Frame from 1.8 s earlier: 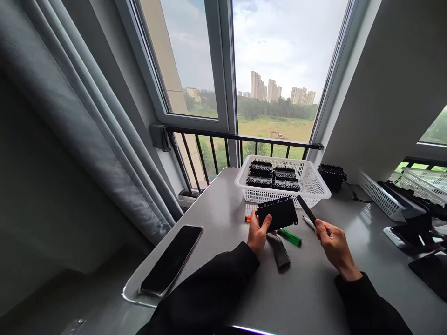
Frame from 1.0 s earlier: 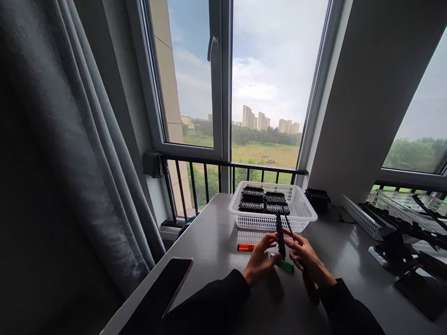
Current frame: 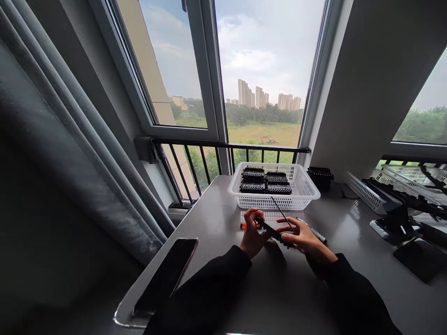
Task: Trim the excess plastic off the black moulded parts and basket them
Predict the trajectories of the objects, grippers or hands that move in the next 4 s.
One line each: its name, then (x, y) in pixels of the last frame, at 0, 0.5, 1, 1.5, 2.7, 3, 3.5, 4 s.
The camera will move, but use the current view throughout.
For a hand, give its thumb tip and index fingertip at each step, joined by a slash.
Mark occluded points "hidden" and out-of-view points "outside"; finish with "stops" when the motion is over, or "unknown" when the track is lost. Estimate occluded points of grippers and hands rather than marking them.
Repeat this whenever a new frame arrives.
flat file with yellow-black handle: (294, 230) (298, 227) (297, 235) (300, 233) (298, 234) (305, 228) (297, 233) (302, 234)
left hand: (274, 231)/(258, 214) (265, 225)/(250, 218) (265, 226)/(254, 222) (264, 225)/(251, 220) (266, 226)/(254, 220) (265, 226)/(251, 218) (266, 230)/(254, 227) (272, 240)/(262, 242)
right hand: (281, 238)/(276, 222) (293, 222)/(304, 236) (290, 231)/(301, 241) (291, 230)/(303, 241) (290, 229)/(297, 237) (297, 223)/(304, 233) (292, 229)/(295, 235) (290, 231)/(287, 229)

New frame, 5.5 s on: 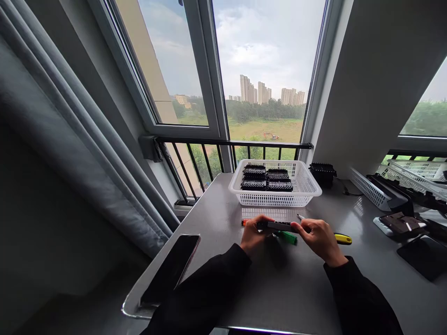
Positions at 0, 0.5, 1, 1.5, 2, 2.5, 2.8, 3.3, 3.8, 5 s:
black moulded plastic plate: (277, 226) (276, 225) (277, 231) (275, 226) (265, 215) (268, 216) (270, 217) (278, 230) (269, 220) (275, 169)
folded grey sandpaper: (277, 249) (277, 249) (277, 249) (277, 249) (277, 249) (277, 249) (277, 249) (277, 249) (277, 249) (307, 164)
left hand: (277, 231)/(273, 226) (276, 231)/(273, 224) (277, 233)/(275, 227) (274, 229)/(271, 222) (264, 221)/(260, 216) (264, 223)/(264, 225) (264, 226)/(265, 231) (264, 232)/(266, 233) (255, 216)/(266, 206) (262, 154)/(277, 163)
right hand: (293, 225)/(307, 238) (296, 225)/(311, 237) (294, 226)/(308, 238) (295, 224)/(310, 236) (298, 219)/(304, 231) (298, 229)/(301, 231) (297, 230)/(301, 233) (290, 221)/(287, 218) (283, 231)/(285, 225) (308, 165)/(305, 155)

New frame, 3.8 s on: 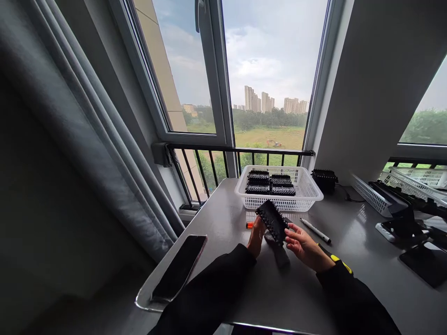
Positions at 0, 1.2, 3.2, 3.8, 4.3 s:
black moulded plastic plate: (272, 221) (278, 173) (276, 174) (268, 170) (268, 170)
folded grey sandpaper: (279, 253) (307, 171) (297, 169) (278, 183) (285, 192)
left hand: (259, 217)/(269, 209) (266, 160)/(280, 167) (271, 159)/(282, 163) (258, 156)/(269, 154) (258, 156)/(271, 159)
right hand: (285, 232)/(288, 227) (308, 170)/(306, 161) (299, 175)/(292, 160) (282, 189)/(273, 176) (287, 184)/(274, 182)

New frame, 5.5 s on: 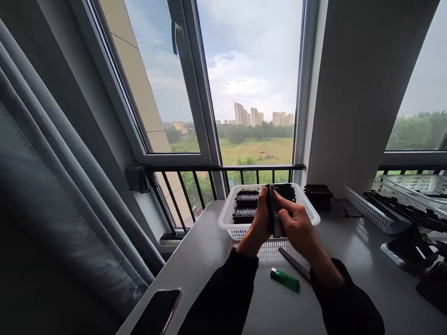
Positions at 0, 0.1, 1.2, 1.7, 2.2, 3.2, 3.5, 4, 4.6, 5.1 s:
folded grey sandpaper: (277, 216) (277, 216) (270, 208) (285, 214) (274, 219) (278, 223) (280, 222) (275, 220) (287, 198) (301, 203)
right hand: (282, 210)/(270, 190) (277, 212)/(266, 193) (280, 219)/(266, 199) (290, 208)/(277, 194) (276, 213)/(268, 193) (281, 214)/(267, 198) (280, 205)/(270, 196) (278, 216)/(263, 202) (283, 202)/(276, 194) (299, 194)/(292, 192)

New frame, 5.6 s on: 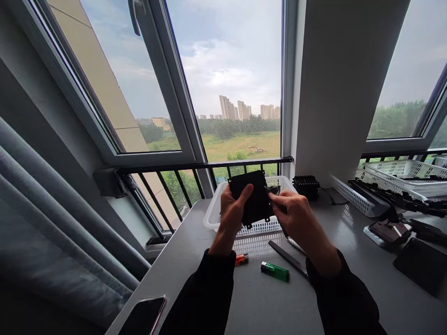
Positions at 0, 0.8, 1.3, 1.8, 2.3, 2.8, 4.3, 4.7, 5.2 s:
black moulded plastic plate: (251, 196) (259, 203) (253, 197) (248, 194) (264, 207) (267, 206) (269, 212) stops
folded grey sandpaper: (277, 203) (271, 194) (277, 202) (280, 207) (290, 194) (276, 195) (270, 193) stops
left hand: (253, 185)/(246, 182) (257, 185)/(255, 185) (248, 181)/(246, 182) (242, 179)/(242, 181) (263, 187)/(264, 187) (254, 184)/(262, 187) (260, 186)/(266, 196) stops
right hand: (271, 205)/(262, 201) (270, 202)/(258, 198) (272, 209)/(261, 203) (278, 209)/(264, 194) (284, 194)/(275, 181) (275, 202)/(265, 194) stops

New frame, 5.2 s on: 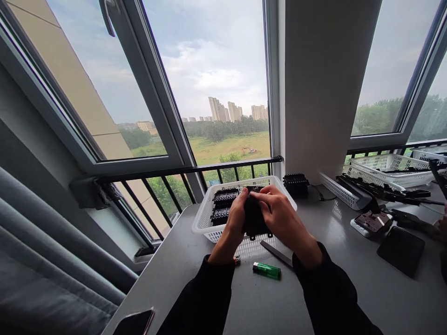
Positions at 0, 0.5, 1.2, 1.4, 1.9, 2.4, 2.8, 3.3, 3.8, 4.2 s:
black moulded plastic plate: (256, 212) (258, 214) (235, 192) (241, 187) (265, 190) (248, 184) (245, 184) (262, 191) (253, 191) (256, 197)
folded grey sandpaper: (255, 192) (260, 187) (268, 191) (266, 196) (292, 175) (273, 189) (268, 195) (280, 187) (288, 207) (268, 294)
left hand: (247, 187)/(253, 194) (248, 187)/(258, 191) (235, 191)/(228, 192) (241, 191)/(226, 190) (262, 200)/(257, 187) (251, 192)/(241, 185) (246, 189)/(238, 185) (264, 199)/(257, 189) (254, 198)/(242, 187) (258, 211)/(242, 202)
right hand: (262, 202)/(247, 194) (266, 195)/(256, 177) (270, 197)/(263, 183) (268, 196)/(265, 177) (295, 180)/(292, 166) (276, 190)/(266, 180) (261, 195)/(255, 191) (280, 182)/(272, 181) (277, 198)/(273, 197) (267, 231)/(258, 234)

